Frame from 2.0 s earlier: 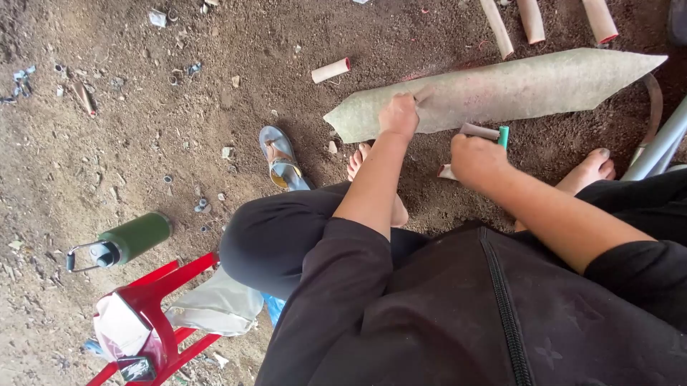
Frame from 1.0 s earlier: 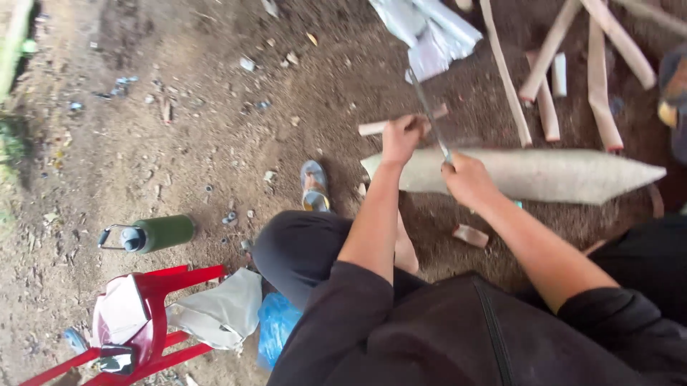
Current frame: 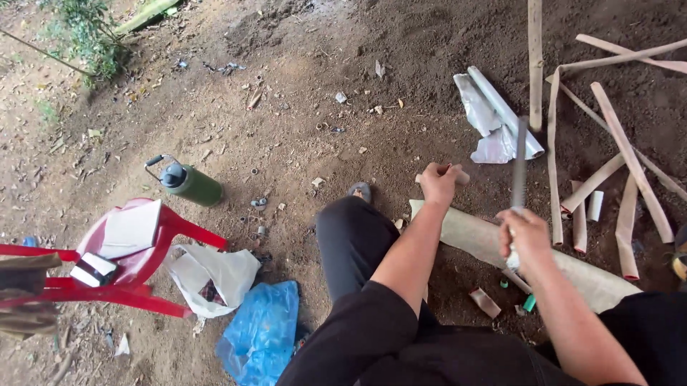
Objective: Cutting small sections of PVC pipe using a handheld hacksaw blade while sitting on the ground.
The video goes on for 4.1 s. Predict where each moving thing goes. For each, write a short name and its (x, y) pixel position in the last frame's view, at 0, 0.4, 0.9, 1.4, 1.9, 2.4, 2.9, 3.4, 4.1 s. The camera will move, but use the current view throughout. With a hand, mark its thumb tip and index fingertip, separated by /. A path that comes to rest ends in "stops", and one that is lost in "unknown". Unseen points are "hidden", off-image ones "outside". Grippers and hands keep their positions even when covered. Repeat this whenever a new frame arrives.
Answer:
hacksaw blade: (520, 172) (550, 186) (573, 212) (552, 245) (509, 264) (515, 271) (513, 268) (516, 270) (533, 220)
short pink tube piece: (448, 177) (490, 167) (501, 187) (492, 255) (490, 252) (500, 255) (500, 257) (505, 256) (509, 252)
left hand: (459, 167)/(451, 173) (483, 155)/(486, 154) (511, 181)/(509, 178) (497, 259)/(497, 262) (499, 259)/(489, 247) (499, 260)/(493, 259) (499, 253)/(498, 248) (509, 260)/(500, 255) (508, 249)/(500, 251)
right hand: (508, 208)/(499, 212) (528, 228)/(528, 234) (558, 218)/(558, 217) (537, 289)/(548, 292) (520, 310)/(524, 318) (522, 318)/(522, 324) (521, 318)/(527, 322) (526, 317)/(525, 323) (528, 253)/(531, 256)

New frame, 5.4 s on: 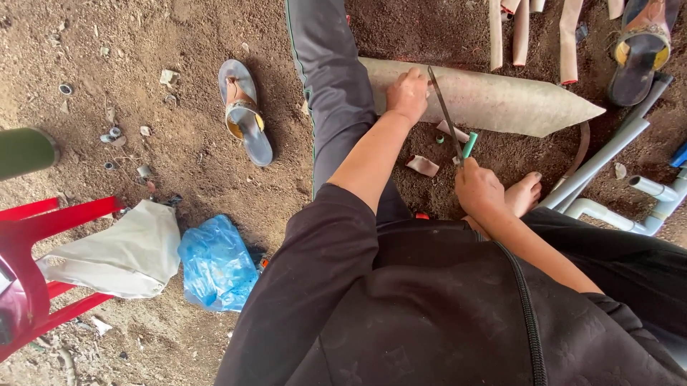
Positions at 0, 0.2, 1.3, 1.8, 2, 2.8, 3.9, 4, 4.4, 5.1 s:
hacksaw blade: (445, 113) (446, 114) (441, 91) (451, 91) (446, 101) (450, 34) (439, 107) (440, 108) (441, 109) (444, 66)
right hand: (462, 172)/(469, 174) (461, 173)/(467, 178) (451, 135)/(457, 136) (463, 146)/(472, 156) (461, 159)/(469, 166) (449, 85)/(451, 86) (453, 164)/(459, 168) (453, 164)/(459, 169) (455, 168)/(462, 169) (452, 129)/(461, 140)

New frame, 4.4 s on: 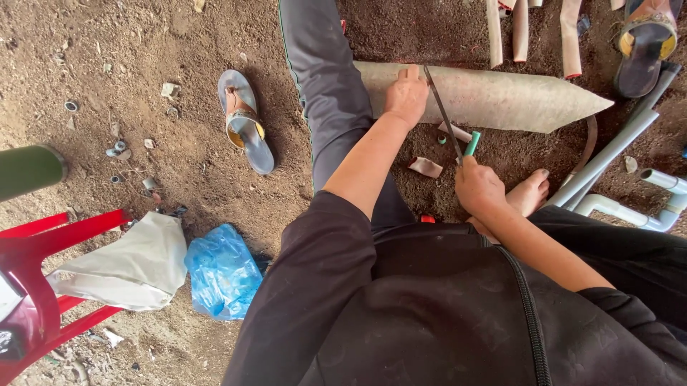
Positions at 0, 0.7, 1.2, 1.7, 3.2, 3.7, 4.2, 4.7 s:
hacksaw blade: (443, 113) (443, 69) (445, 103) (440, 99) (420, 79) (429, 63) (442, 51) outside
short pink tube piece: (426, 87) (424, 90) (425, 85) (423, 87) hidden (418, 118) (406, 95) hidden
left hand: (414, 89)/(413, 90) (420, 91)/(412, 95) (419, 86)/(415, 92) (417, 91)/(414, 92) (419, 101)/(414, 94) (430, 120)/(419, 121) (421, 90)/(410, 116) (432, 96)/(431, 77)
right hand: (460, 171)/(468, 172) (456, 131)/(465, 142) (460, 155)/(466, 165) (459, 149)/(464, 157) (444, 132)/(449, 138) (441, 132)/(442, 137) (439, 126)/(442, 128) (522, 58)/(526, 56)

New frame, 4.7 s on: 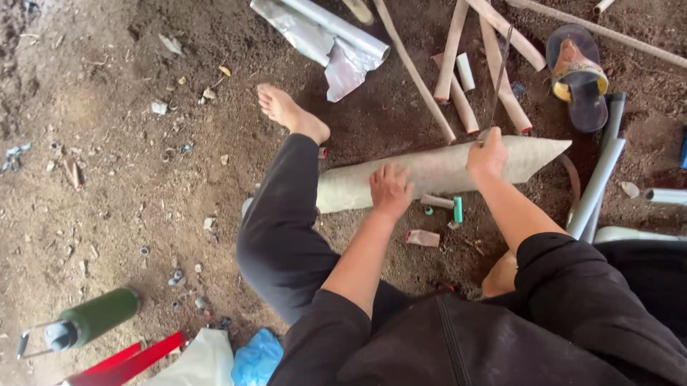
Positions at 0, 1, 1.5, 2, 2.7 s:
hacksaw blade: (500, 77) (469, 9) outside outside hidden
short light grey PVC pipe piece: (465, 72) (471, 58) outside outside hidden
left hand: (412, 183)/(408, 168) (395, 146)/(389, 136) (380, 133)/(371, 120) (295, 310)/(297, 296) outside
right hand: (480, 142)/(482, 140) (468, 76)/(482, 63) (531, 1)/outside outside outside

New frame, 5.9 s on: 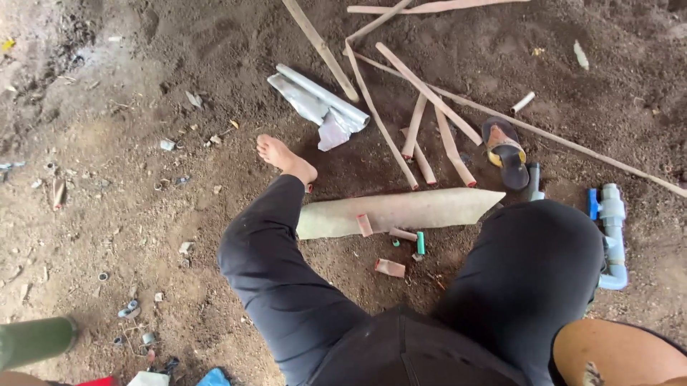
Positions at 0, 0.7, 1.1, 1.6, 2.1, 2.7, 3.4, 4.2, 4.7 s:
hacksaw blade: hidden hidden (465, 107) (371, 128) (341, 212) (356, 184) (364, 192) (365, 214) (364, 213)
short light grey PVC pipe piece: hidden hidden (423, 146) (361, 164) (302, 205) (326, 188) (356, 208) stops
left hand: (276, 133)/(257, 145) (263, 152)/(254, 153) (232, 166)/(222, 167) (363, 175)/(354, 171) (313, 211)/(308, 212) (328, 199)/(321, 196) (348, 213)/(350, 207) (351, 215)/(352, 214) (350, 217)/(352, 216)

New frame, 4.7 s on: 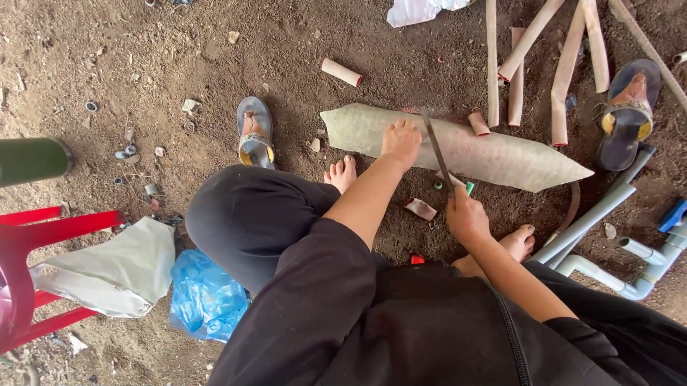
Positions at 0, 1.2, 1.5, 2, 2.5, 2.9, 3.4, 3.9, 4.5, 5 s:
hacksaw blade: (436, 148) (443, 144) (440, 145) (433, 148) (429, 133) (429, 132) (459, 147) (440, 152) stops
short light grey PVC pipe piece: (422, 135) (421, 144) (424, 141) (424, 141) (426, 140) (427, 142) (428, 146) stops
left hand: (411, 141)/(413, 140) (413, 144)/(409, 143) (413, 144)/(411, 143) (411, 143)/(410, 141) (415, 142)/(413, 142) (414, 144)/(415, 145) (422, 149)/(412, 141) stops
right hand: (453, 198)/(456, 199) (456, 198)/(460, 195) (451, 190)/(455, 195) (444, 201)/(450, 197) (439, 173)/(441, 168) (438, 173)/(441, 168) (465, 196)/(470, 202) (453, 204)/(461, 206) (452, 212)/(455, 207) (451, 208)/(455, 208)

